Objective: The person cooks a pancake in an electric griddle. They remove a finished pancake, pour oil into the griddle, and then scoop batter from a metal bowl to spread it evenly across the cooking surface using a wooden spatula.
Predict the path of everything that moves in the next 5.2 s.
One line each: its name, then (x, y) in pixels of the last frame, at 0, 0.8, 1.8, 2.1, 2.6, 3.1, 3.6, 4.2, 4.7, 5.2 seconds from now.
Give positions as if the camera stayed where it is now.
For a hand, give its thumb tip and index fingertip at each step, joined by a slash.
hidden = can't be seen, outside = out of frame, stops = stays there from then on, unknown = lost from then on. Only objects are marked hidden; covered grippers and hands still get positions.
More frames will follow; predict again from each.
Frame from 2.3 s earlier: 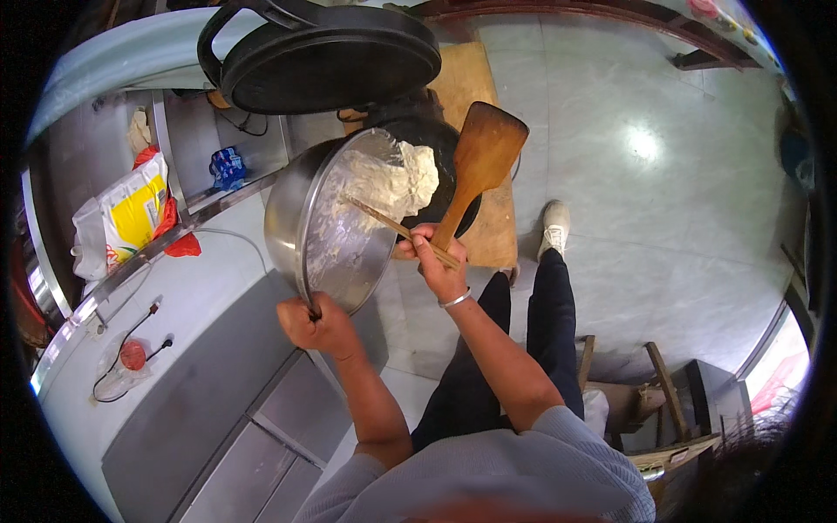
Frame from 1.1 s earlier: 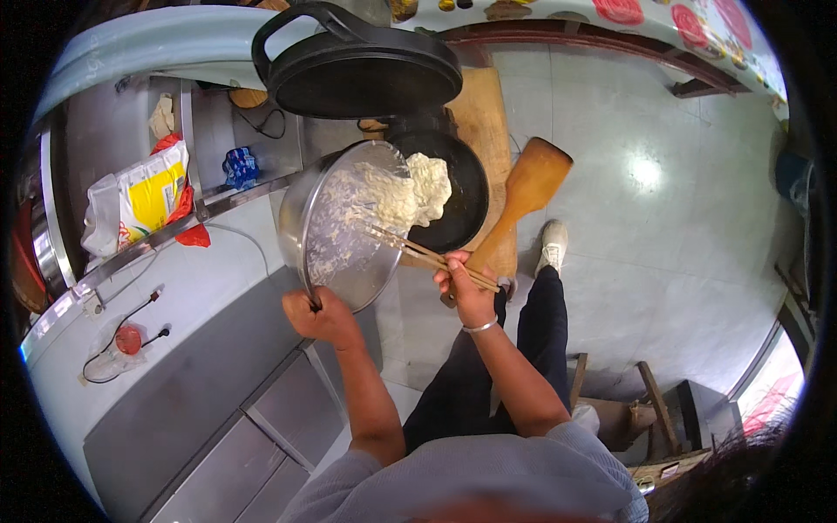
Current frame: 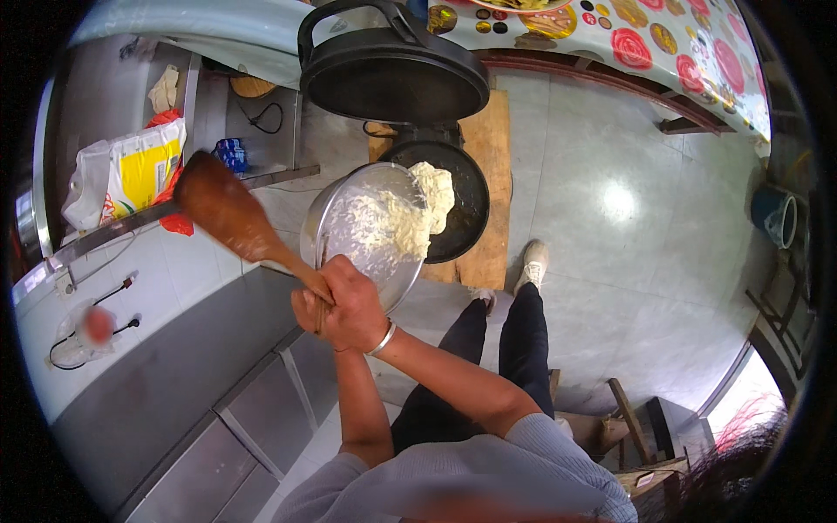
large metal mixing bowl: (365, 233) (352, 218) (350, 226) (353, 220) (345, 219) (348, 217) (354, 220) (355, 222) (349, 221) (348, 223)
wooden spatula: (249, 229) (439, 234) (408, 232) (386, 210) (416, 236) (415, 230) (401, 228) (395, 239) (360, 279) (398, 252)
pair of wooden chopsticks: (322, 290) (326, 293) (326, 310) (339, 311) (324, 313) (326, 306) (337, 312) (330, 327) (310, 329) (313, 324)
left hand: (322, 280)/(319, 305) (320, 263)/(321, 293) (318, 274)/(318, 295) (322, 275)/(326, 298) (316, 273)/(316, 290) (322, 272)/(321, 291) (329, 274)/(326, 296) (322, 277)/(325, 304) (308, 284)/(311, 306) (310, 286)/(310, 305)
right hand: (313, 291)/(321, 283) (472, 304)/(467, 274) (435, 270)/(434, 260) (419, 254)/(414, 237) (446, 285)/(450, 276) (444, 285)/(439, 262) (432, 282)/(427, 260) (445, 281)/(423, 260) (430, 316)/(410, 283) (454, 302)/(434, 272)

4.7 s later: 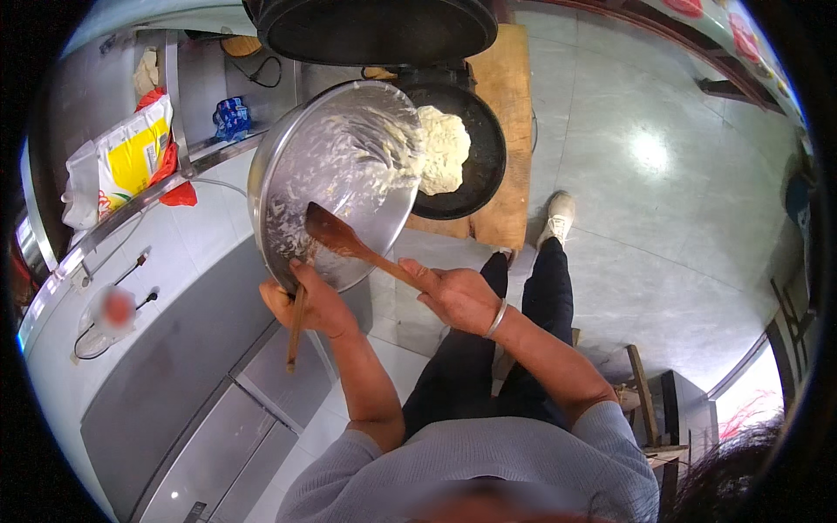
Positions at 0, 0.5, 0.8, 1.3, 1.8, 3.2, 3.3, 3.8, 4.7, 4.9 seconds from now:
wooden spatula: (356, 246) (400, 212) (332, 228) (326, 182) (381, 191) (389, 171) (404, 187) (416, 190) (407, 205) (394, 199)
pair of wooden chopsticks: (299, 309) (304, 301) (305, 305) (291, 306) (289, 298) (316, 312) (314, 311) (318, 310) (323, 301) (329, 302)
right hand: (435, 285)/(412, 250) (464, 268)/(441, 235) (408, 278)/(393, 237) (407, 245)/(394, 199) (443, 236)/(424, 206) (435, 214)/(433, 198) (443, 233)/(442, 216) (463, 246)/(459, 229) (460, 266)/(454, 247) (445, 245)/(433, 226)

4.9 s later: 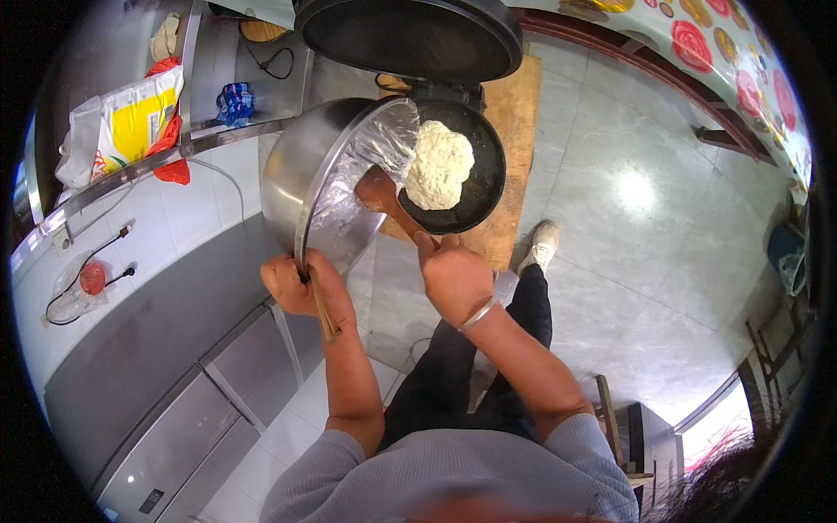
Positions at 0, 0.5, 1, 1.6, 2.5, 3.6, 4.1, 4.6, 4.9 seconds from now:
large metal mixing bowl: (336, 184) (333, 176) (330, 179) (324, 190) (314, 214) (354, 282) (359, 286) (374, 286) (380, 287)
wooden spatula: (394, 208) (404, 208) (431, 201) (427, 195) (449, 224) (480, 192) (489, 202) (479, 172) (490, 157)
pair of wooden chopsticks: (319, 301) (315, 297) (311, 303) (293, 295) (285, 300) (336, 338) (342, 347) (360, 351) (367, 354)
left hand: (301, 253)/(304, 271) (292, 248)/(295, 256) (298, 242)/(298, 264) (285, 259)/(291, 278) (287, 280)/(279, 275) (332, 326)/(336, 322) (341, 336)/(343, 329) (355, 338)/(359, 331) (361, 341)/(365, 335)
right hand: (437, 259)/(428, 239) (459, 266)/(445, 238) (478, 269)/(471, 244) (459, 273)/(459, 248) (486, 289)/(487, 264) (528, 229)/(525, 218) (538, 229)/(540, 220) (532, 182)/(532, 176) (551, 164)/(551, 157)

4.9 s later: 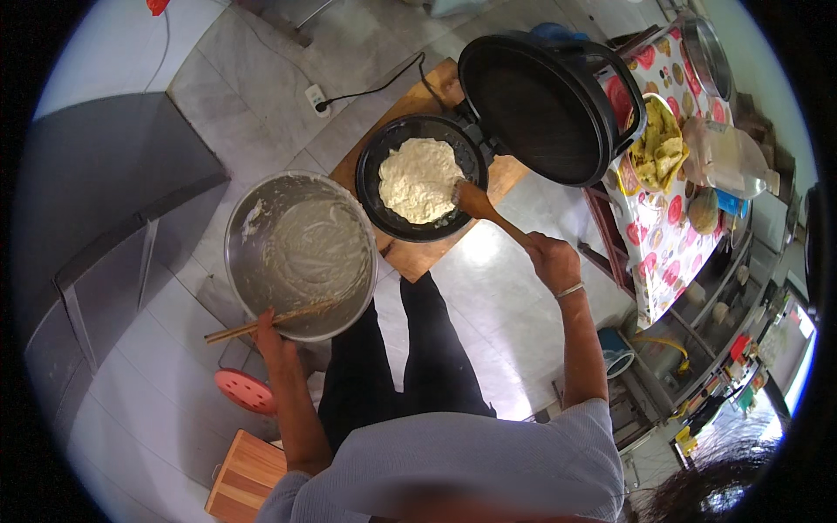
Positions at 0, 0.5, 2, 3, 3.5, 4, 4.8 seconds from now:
large metal mixing bowl: (301, 255) (298, 255) (272, 231) (270, 216) (273, 215) stops
wooden spatula: (487, 212) (476, 211) (416, 195) (408, 224) (403, 222) (406, 232) (412, 230)
pair of wooden chopsticks: (267, 322) (270, 323) (230, 289) (222, 270) (225, 267) (227, 268) (230, 272)
left hand: (267, 307)/(266, 299) (267, 308)/(268, 299) (232, 276)/(233, 267) (227, 256)/(228, 248) (228, 253)/(229, 247) (230, 254)/(233, 247) (233, 258)/(234, 249)
right hand: (529, 246)/(531, 242) (514, 258)/(517, 241) (427, 251)/(437, 232) (408, 282)/(422, 266) (403, 280)/(418, 264) (404, 289)/(419, 273) (410, 293)/(428, 277)

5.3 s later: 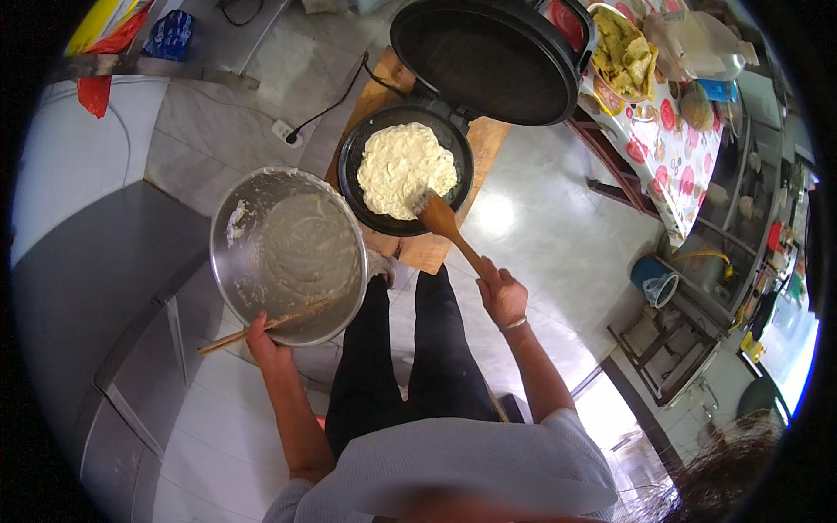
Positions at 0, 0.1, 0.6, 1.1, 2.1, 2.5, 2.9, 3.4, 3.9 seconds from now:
large metal mixing bowl: (289, 256) (291, 256) (296, 265) (301, 267) (313, 279) (288, 266) (248, 223) (245, 212) (245, 213)
wooden spatula: (450, 229) (440, 216) (458, 209) (469, 186) (432, 132) (447, 191) (428, 192) (401, 180) (373, 183)
pair of wooden chopsticks: (263, 327) (266, 329) (282, 340) (297, 344) (316, 353) (283, 340) (218, 292) (201, 274) (203, 274)
left hand: (260, 312)/(260, 304) (263, 314)/(262, 306) (276, 323)/(275, 316) (289, 330)/(290, 322) (303, 344)/(304, 334) (277, 330)/(277, 320) (213, 277)/(215, 270) (199, 258)/(204, 251) (201, 258)/(205, 250)
right hand: (478, 281)/(484, 256) (475, 268)/(479, 243) (507, 238)/(502, 218) (532, 195)/(517, 183) (477, 118)/(480, 116) (488, 245)/(489, 221) (408, 247)/(425, 234) (381, 245)/(401, 228) (362, 246)/(378, 226)

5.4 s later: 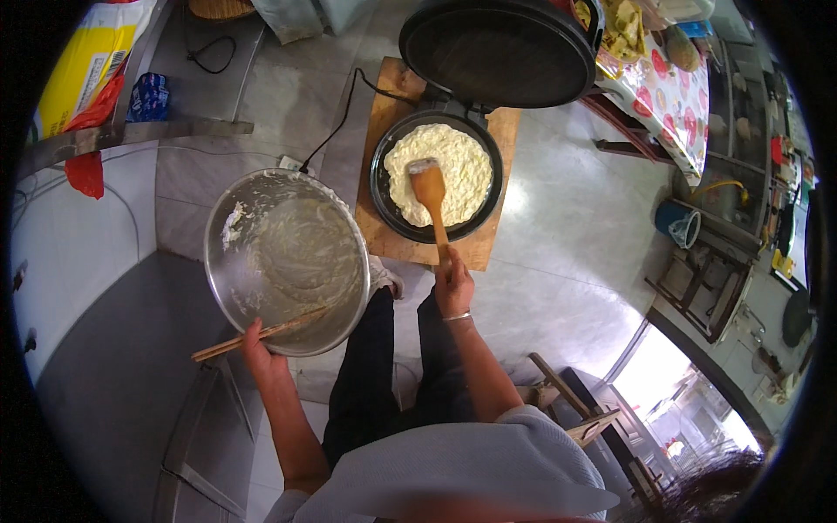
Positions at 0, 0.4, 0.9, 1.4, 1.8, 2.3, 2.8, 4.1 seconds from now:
large metal mixing bowl: (286, 263) (285, 265) (289, 266) (292, 265) (299, 263) (304, 270) (325, 270) (335, 270)
wooden spatula: (433, 201) (434, 229) (422, 223) (444, 221) (443, 237) (458, 233) (469, 221) (507, 187)
pair of wooden chopsticks: (259, 335) (258, 336) (260, 337) (262, 336) (269, 338) (281, 349) (304, 352) (323, 352)
left hand: (254, 320)/(254, 309) (253, 322)/(252, 312) (255, 322)/(254, 311) (258, 322)/(256, 312) (264, 324)/(262, 312) (278, 333)/(273, 323) (301, 335)/(295, 326) (315, 336)/(310, 326)
right hand: (440, 269)/(451, 248) (449, 293)/(459, 272) (439, 287)/(451, 265) (459, 285)/(470, 266) (469, 296)/(476, 274) (499, 282)/(502, 259) (517, 261)/(516, 239) (565, 197)/(553, 188)

